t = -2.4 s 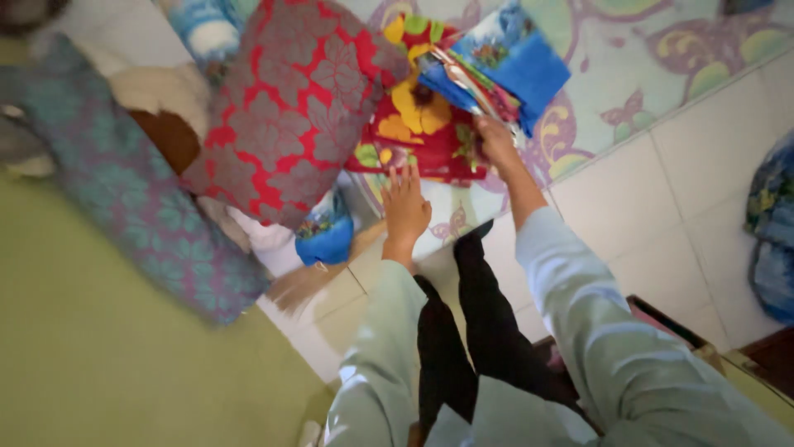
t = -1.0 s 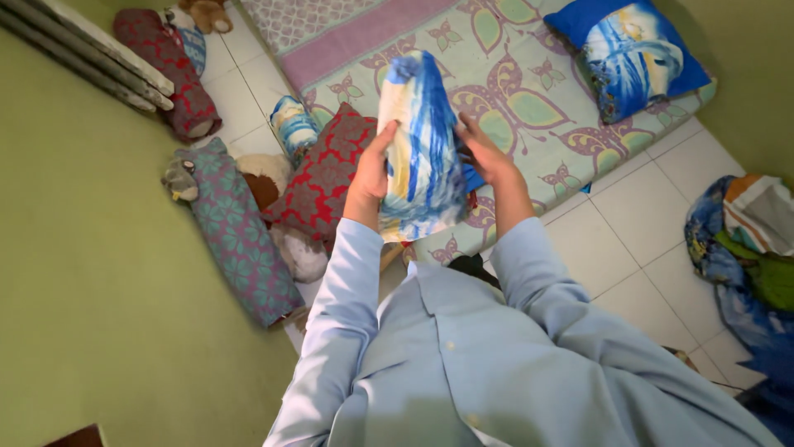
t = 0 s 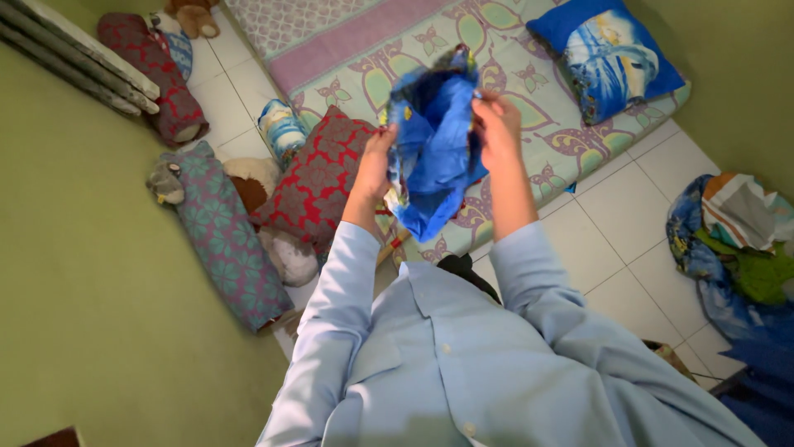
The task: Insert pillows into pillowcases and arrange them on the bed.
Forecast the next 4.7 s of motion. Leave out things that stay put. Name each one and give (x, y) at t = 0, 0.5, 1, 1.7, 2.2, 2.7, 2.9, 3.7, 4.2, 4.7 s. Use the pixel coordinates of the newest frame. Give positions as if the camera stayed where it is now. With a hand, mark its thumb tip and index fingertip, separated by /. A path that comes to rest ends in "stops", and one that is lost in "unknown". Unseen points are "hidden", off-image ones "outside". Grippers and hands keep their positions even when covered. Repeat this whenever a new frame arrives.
blue ocean-print pillowcase: (433, 143) (427, 133) (473, 170) (475, 144) (457, 156) (433, 158) (435, 163) (446, 179) (396, 136) (369, 141)
left hand: (391, 126)/(398, 127) (322, 104)/(324, 90) (460, 147)/(446, 90) (457, 94)/(464, 71) (442, 141)/(430, 108) (354, 111)/(364, 110) (353, 117)/(358, 117) (421, 127)/(421, 121) (346, 85)/(354, 84) (360, 107)/(362, 82)
right hand: (475, 100)/(477, 91) (523, 85)/(532, 74) (479, 116)/(481, 112) (516, 116)/(528, 95) (521, 113)/(524, 107) (526, 129)/(538, 131) (534, 127)/(519, 122) (469, 132)/(483, 113) (448, 111)/(456, 106) (367, 94)/(366, 87)

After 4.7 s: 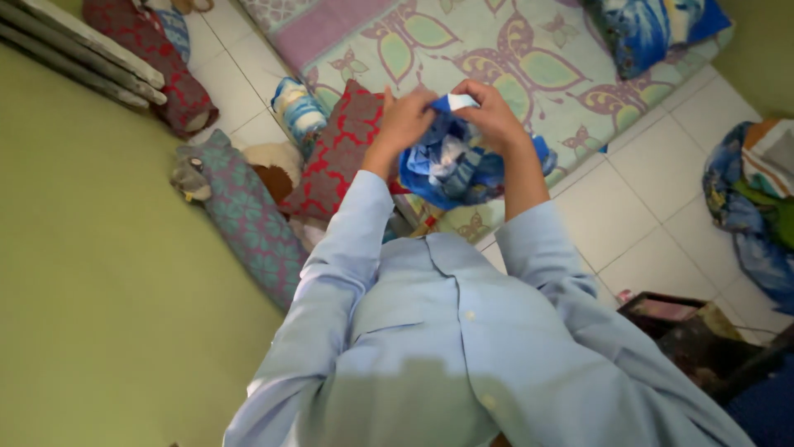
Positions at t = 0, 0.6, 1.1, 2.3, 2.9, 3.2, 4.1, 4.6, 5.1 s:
blue ocean-print pillowcase: (453, 155) (453, 135) (447, 157) (466, 159) (460, 157) (470, 151) (482, 166) (478, 140) (468, 155)
left hand: (438, 119)/(439, 91) (451, 152)/(439, 86) (428, 114)/(436, 114) (439, 138)/(437, 135) (441, 141)/(447, 123) (467, 175)/(473, 125) (465, 156)/(472, 122) (459, 124)/(467, 105) (453, 139)/(453, 120)
right hand: (454, 108)/(450, 101) (484, 107)/(466, 103) (492, 137)/(491, 134) (514, 136)/(502, 133) (494, 158)/(493, 132) (523, 124)/(509, 122) (499, 154)/(502, 135) (507, 114)/(514, 116) (480, 115)/(489, 112)

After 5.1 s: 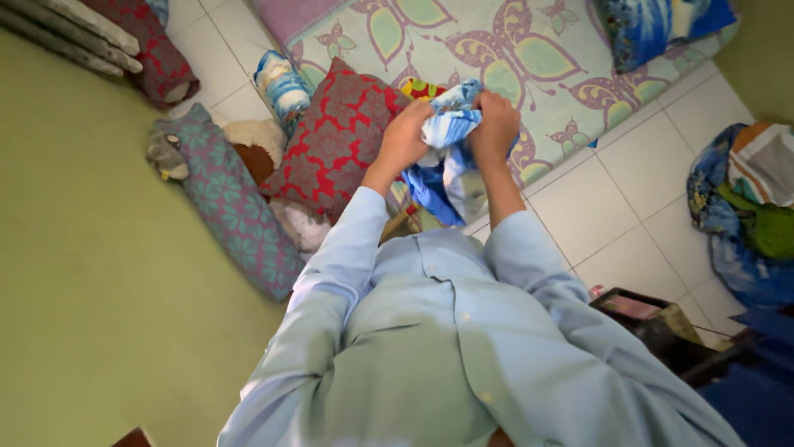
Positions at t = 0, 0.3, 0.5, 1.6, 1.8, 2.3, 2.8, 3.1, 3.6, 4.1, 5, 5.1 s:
blue ocean-print pillowcase: (447, 149) (403, 160) (371, 145) (358, 74) (362, 66) (408, 70) (454, 70) (462, 42) (424, 55) (401, 51) (376, 63) (382, 61)
red and grey floral pillow: (335, 139) (335, 139) (335, 139) (333, 148) (341, 136) (428, 127) (436, 92) (436, 92) (431, 91) (418, 62) (451, 90) (454, 86)
left hand: (433, 132)/(434, 112) (387, 140)/(386, 127) (358, 130)/(354, 117) (341, 82)/(334, 76) (346, 76)/(343, 64) (399, 68)/(395, 49) (439, 100)/(443, 92) (416, 64)/(420, 43) (376, 44)/(369, 39) (357, 43)/(347, 27) (353, 60)/(344, 50) (373, 61)/(367, 55)
right hand: (462, 108)/(471, 106) (417, 133)/(420, 114) (384, 128)/(391, 103) (372, 164)/(383, 151) (385, 144)/(387, 145) (463, 141)/(463, 136) (508, 62)/(493, 59) (501, 44)/(501, 31) (413, 115)/(425, 89) (416, 108)/(420, 85) (458, 142)/(467, 128) (461, 141)/(471, 127)

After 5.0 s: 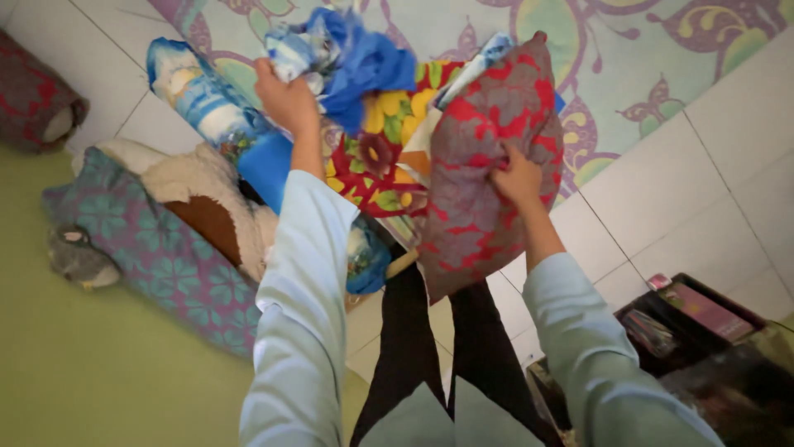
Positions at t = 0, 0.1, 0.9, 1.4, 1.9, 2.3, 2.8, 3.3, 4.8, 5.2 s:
blue ocean-print pillowcase: (337, 62) (346, 62) (420, 102) (430, 109) (435, 103) (439, 99) (429, 94) (429, 104) (409, 159) (444, 159)
red and grey floral pillow: (490, 168) (497, 164) (543, 165) (543, 165) (543, 165) (543, 165) (543, 165) (543, 165) (520, 213) (503, 221)
left hand: (298, 69)/(276, 55) (332, 67)/(319, 57) (485, 156)/(471, 128) (475, 169)/(476, 150) (483, 160)/(488, 148) (489, 141)/(459, 124) (485, 141)/(483, 107) (453, 137)/(439, 119) (488, 151)/(483, 132) (522, 205)/(534, 194)
right hand: (488, 166)/(497, 136) (493, 166)/(505, 135) (486, 115)/(480, 116) (481, 129)/(487, 115) (485, 122)/(487, 115) (507, 109)/(492, 109) (474, 124)/(468, 120) (486, 97)/(476, 103) (485, 182)/(507, 148) (460, 183)/(471, 168)

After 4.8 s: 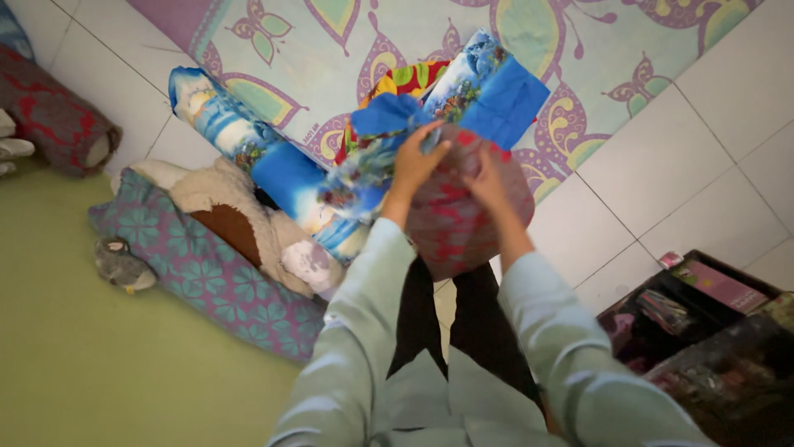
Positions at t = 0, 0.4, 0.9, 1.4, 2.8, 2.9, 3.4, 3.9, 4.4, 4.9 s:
blue ocean-print pillowcase: (372, 155) (411, 154) (403, 156) (408, 152) (444, 128) (446, 130) (469, 102) (472, 90) (458, 89) (439, 102)
left hand: (448, 142)/(443, 124) (492, 193)/(503, 181) (467, 188)/(480, 164) (449, 178)/(439, 144) (376, 160)/(350, 141) (386, 156)/(363, 137) (437, 90)/(437, 93) (456, 107)/(417, 76) (487, 132)/(480, 124) (484, 149)/(484, 129)
right hand: (459, 173)/(479, 139) (443, 177)/(453, 161) (461, 183)/(457, 176) (463, 152)/(454, 161) (520, 153)/(525, 144) (522, 155)/(527, 148) (477, 168)/(491, 157) (476, 179)/(492, 162) (476, 166)/(490, 129) (474, 167)/(500, 129)

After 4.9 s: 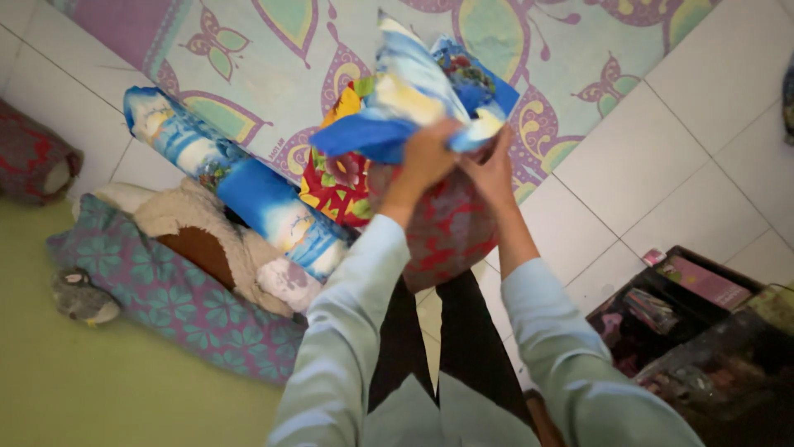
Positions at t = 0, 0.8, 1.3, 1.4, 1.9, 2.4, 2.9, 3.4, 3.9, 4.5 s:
blue ocean-print pillowcase: (416, 102) (438, 105) (439, 105) (433, 103) (438, 92) (442, 97) (424, 94) (433, 99) (424, 112) (449, 134)
red and grey floral pillow: (444, 205) (433, 203) (445, 196) (448, 198) (458, 183) (458, 191) (459, 187) (459, 187) (459, 187) (468, 201)
left hand: (463, 148)/(461, 127) (377, 113)/(372, 95) (384, 116)/(380, 103) (381, 118)/(375, 102) (435, 141)/(421, 123) (447, 126)/(442, 132) (422, 156)/(412, 135) (432, 172)/(432, 152) (451, 206)/(436, 182) (412, 193)/(408, 172)
right hand: (454, 166)/(479, 127) (483, 158)/(484, 139) (395, 204)/(396, 164) (410, 182)/(413, 162) (436, 177)/(443, 138) (451, 164)/(459, 138) (460, 146)/(453, 120) (463, 144)/(464, 140) (447, 137)/(441, 131) (517, 98)/(537, 80)

